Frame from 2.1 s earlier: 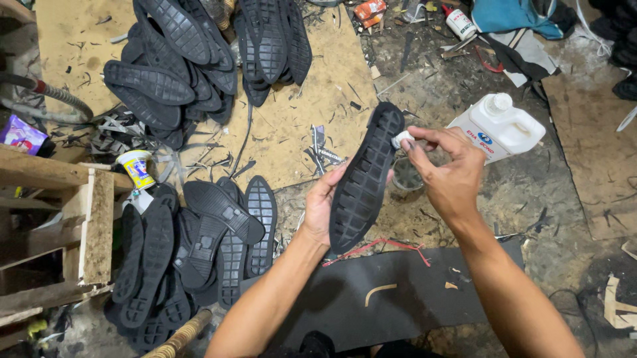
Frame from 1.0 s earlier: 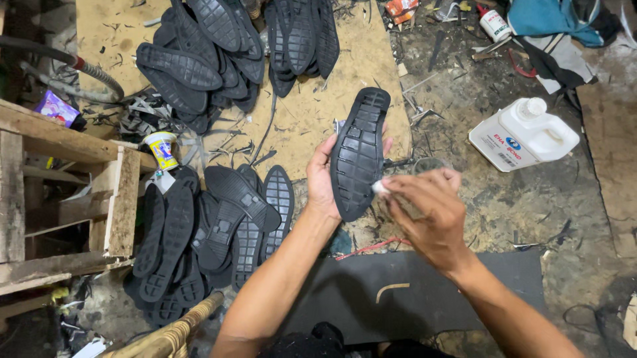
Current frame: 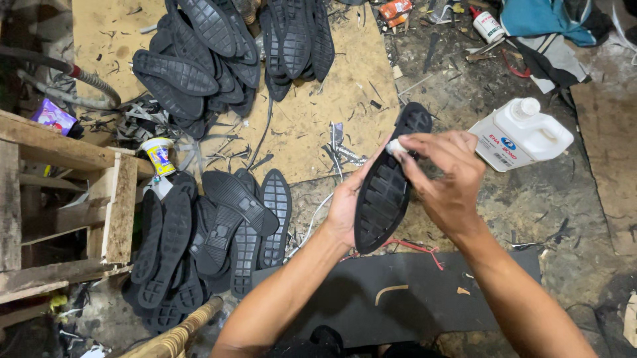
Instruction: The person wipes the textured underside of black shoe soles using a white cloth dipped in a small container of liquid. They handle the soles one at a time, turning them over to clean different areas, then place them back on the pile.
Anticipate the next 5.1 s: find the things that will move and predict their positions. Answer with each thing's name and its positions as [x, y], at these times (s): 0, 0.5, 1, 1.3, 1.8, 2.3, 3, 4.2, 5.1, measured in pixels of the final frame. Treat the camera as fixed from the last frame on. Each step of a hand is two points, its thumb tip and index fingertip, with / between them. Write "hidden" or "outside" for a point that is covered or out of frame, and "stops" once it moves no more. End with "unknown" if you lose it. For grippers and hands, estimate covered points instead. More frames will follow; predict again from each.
small white cloth wad: [395, 148] [388, 176] [417, 148] [366, 203] [362, 207] [381, 200] [413, 168] [446, 158] [439, 150]
black shoe sole: [388, 181] [382, 178] [380, 184] [370, 170] [356, 165] [292, 34] [284, 33] stops
black shoe sole: [275, 217] [275, 217] [275, 217] [275, 217] [275, 217] [275, 217] [288, 216] [366, 188] [380, 185]
left hand: [369, 162]/[392, 140] [359, 160]/[391, 138] [360, 169]/[392, 146] [348, 156]/[382, 143] [335, 143]/[369, 137] [249, 0]/[277, 3] [302, 191]/[287, 183] [345, 168]/[378, 151] [364, 168]/[382, 142]
right hand: [400, 157]/[402, 145] [399, 183]/[400, 170] [431, 154]/[430, 138] [373, 214]/[373, 207] [364, 221]/[367, 211] [393, 212]/[390, 192] [414, 180]/[414, 160] [450, 164]/[452, 151] [442, 158]/[445, 145]

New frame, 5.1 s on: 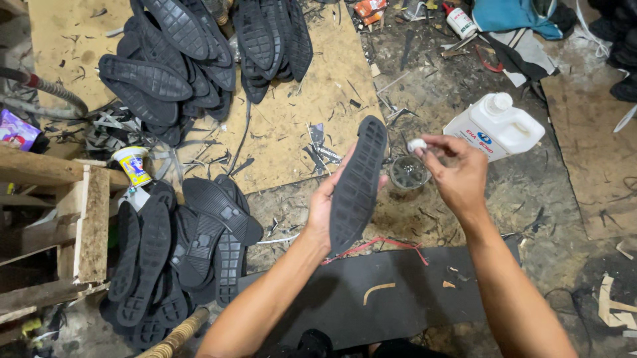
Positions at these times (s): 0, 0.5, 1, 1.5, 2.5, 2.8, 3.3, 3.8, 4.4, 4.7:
small white cloth wad: [416, 145] [384, 147] [352, 186] [346, 186] [348, 194] [333, 219] [351, 201] [417, 159] [418, 151] [370, 178]
black shoe sole: [356, 185] [369, 186] [356, 174] [349, 171] [322, 158] [322, 157] [326, 162] [323, 186] [343, 208] [350, 216]
left hand: [343, 168]/[360, 140] [359, 172]/[371, 141] [343, 158]/[356, 133] [336, 147]/[352, 122] [306, 135]/[334, 124] [306, 136]/[333, 122] [313, 138]/[343, 125] [310, 144]/[348, 131] [341, 166]/[360, 143] [353, 177]/[372, 147]
right hand: [419, 154]/[422, 140] [388, 152]/[392, 135] [359, 195]/[357, 174] [354, 199]/[352, 179] [353, 209]/[350, 193] [343, 233]/[337, 217] [358, 209]/[355, 196] [421, 162]/[420, 149] [422, 163]/[426, 147] [373, 187]/[377, 169]

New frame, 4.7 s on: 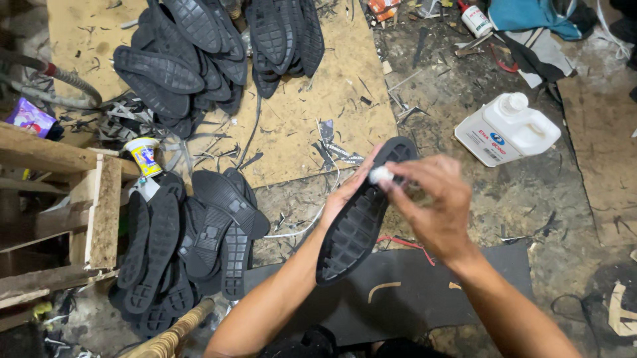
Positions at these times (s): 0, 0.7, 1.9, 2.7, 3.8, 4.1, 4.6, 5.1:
small white cloth wad: [380, 175] [385, 166] [404, 148] [398, 163] [424, 172] [425, 151] [382, 174] [363, 197]
black shoe sole: [360, 212] [359, 215] [362, 217] [350, 205] [352, 185] [358, 181] [360, 176] [345, 162]
left hand: [363, 174]/[382, 145] [363, 174]/[385, 145] [365, 178]/[390, 150] [349, 167]/[370, 141] [328, 160]/[367, 154] [332, 166]/[368, 159] [336, 161]/[363, 155] [319, 147]/[356, 136]
right hand: [383, 184]/[387, 166] [391, 172]/[396, 158] [415, 154]/[418, 138] [401, 175]/[403, 161] [427, 178]/[426, 168] [430, 158]/[433, 146] [388, 181]/[388, 165] [367, 208]/[366, 193]

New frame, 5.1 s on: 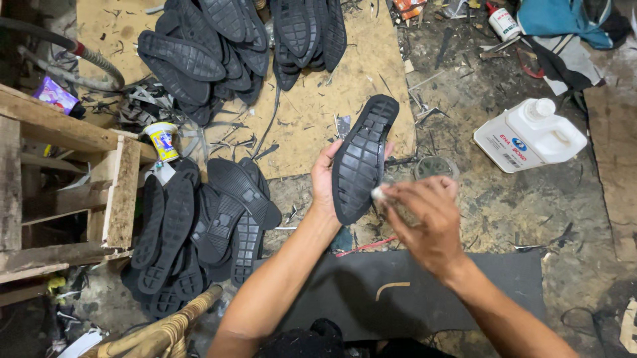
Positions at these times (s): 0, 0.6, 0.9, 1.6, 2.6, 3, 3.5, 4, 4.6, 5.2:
small white cloth wad: [379, 194] [352, 218] [383, 174] [362, 218] [391, 188] [415, 174] [437, 146] [454, 153] [443, 173] [454, 148]
black shoe sole: [362, 159] [376, 164] [390, 185] [377, 176] [338, 153] [321, 21] stops
black shoe sole: [244, 192] [244, 192] [244, 192] [244, 192] [244, 192] [244, 192] [243, 192] [337, 140] [369, 187] [386, 169]
left hand: [336, 142]/[375, 133] [357, 143]/[376, 118] [377, 168]/[398, 141] [348, 160]/[382, 140] [312, 121]/[345, 120] [305, 70]/[309, 56] [254, 200]/[268, 194] [331, 126]/[328, 112] [357, 150]/[376, 158] [363, 145]/[385, 126]
right hand: [383, 206]/[384, 191] [359, 233]/[357, 219] [390, 183]/[392, 167] [372, 231]/[370, 217] [399, 201]/[397, 182] [423, 185]/[424, 167] [443, 156]/[444, 136] [458, 157]/[458, 146] [443, 178]/[444, 167] [458, 153]/[460, 141]

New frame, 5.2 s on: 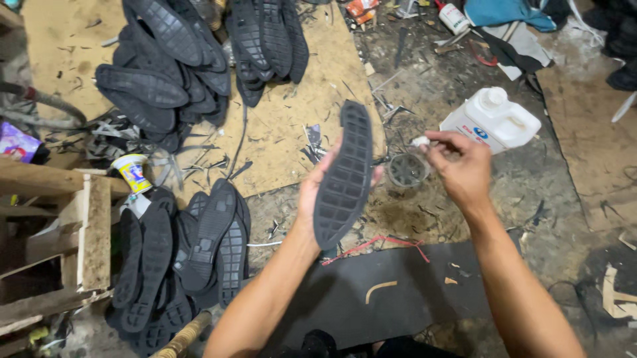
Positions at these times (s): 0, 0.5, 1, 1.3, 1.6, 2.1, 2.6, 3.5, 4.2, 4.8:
small white cloth wad: [420, 143] [371, 155] [340, 200] [333, 205] [331, 218] [348, 199] [355, 191] [414, 168] [357, 191] [382, 151]
black shoe sole: [345, 176] [359, 177] [352, 167] [343, 164] [330, 161] [323, 160] [328, 162] [336, 186] [355, 197] [361, 204]
left hand: [329, 152]/[348, 131] [350, 160]/[364, 132] [341, 152]/[353, 128] [332, 146]/[343, 123] [315, 140]/[331, 117] [311, 139]/[325, 113] [314, 144]/[331, 117] [330, 157]/[343, 130] [355, 167]/[361, 133] [361, 173]/[372, 137]
right hand: [424, 148]/[425, 135] [378, 163]/[377, 146] [351, 212]/[347, 195] [348, 216]/[342, 201] [346, 230]/[338, 214] [353, 210]/[349, 198] [362, 200]/[361, 185] [418, 173]/[414, 160] [367, 203]/[366, 187] [394, 159]/[391, 144]

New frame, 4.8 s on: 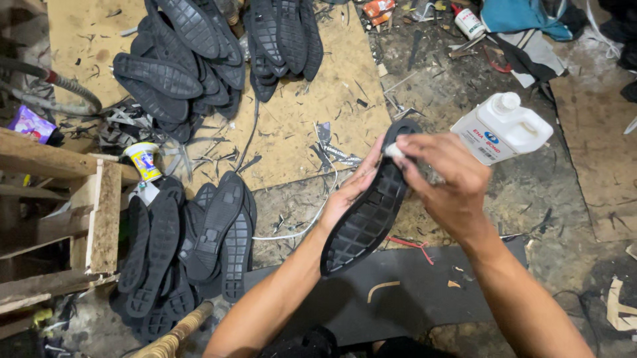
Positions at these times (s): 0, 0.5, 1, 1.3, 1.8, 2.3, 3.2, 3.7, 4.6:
small white cloth wad: [394, 150] [407, 135] [420, 125] [417, 126] [413, 143] [419, 133] [423, 166] [430, 149] [363, 202]
black shoe sole: [372, 201] [371, 202] [375, 198] [375, 198] [362, 194] [366, 194] [343, 180] [356, 172] [349, 165]
left hand: [371, 172]/[384, 138] [373, 179]/[389, 138] [370, 181]/[390, 140] [371, 184]/[389, 145] [360, 172]/[377, 137] [361, 172]/[379, 138] [330, 155]/[357, 151] [336, 157]/[362, 134] [327, 151]/[360, 137]
right hand: [406, 160]/[404, 144] [413, 145]/[415, 127] [431, 136]/[432, 119] [431, 140]/[431, 123] [426, 148]/[425, 134] [429, 147]/[427, 132] [427, 172]/[427, 158] [437, 156]/[436, 147] [369, 213]/[367, 199]

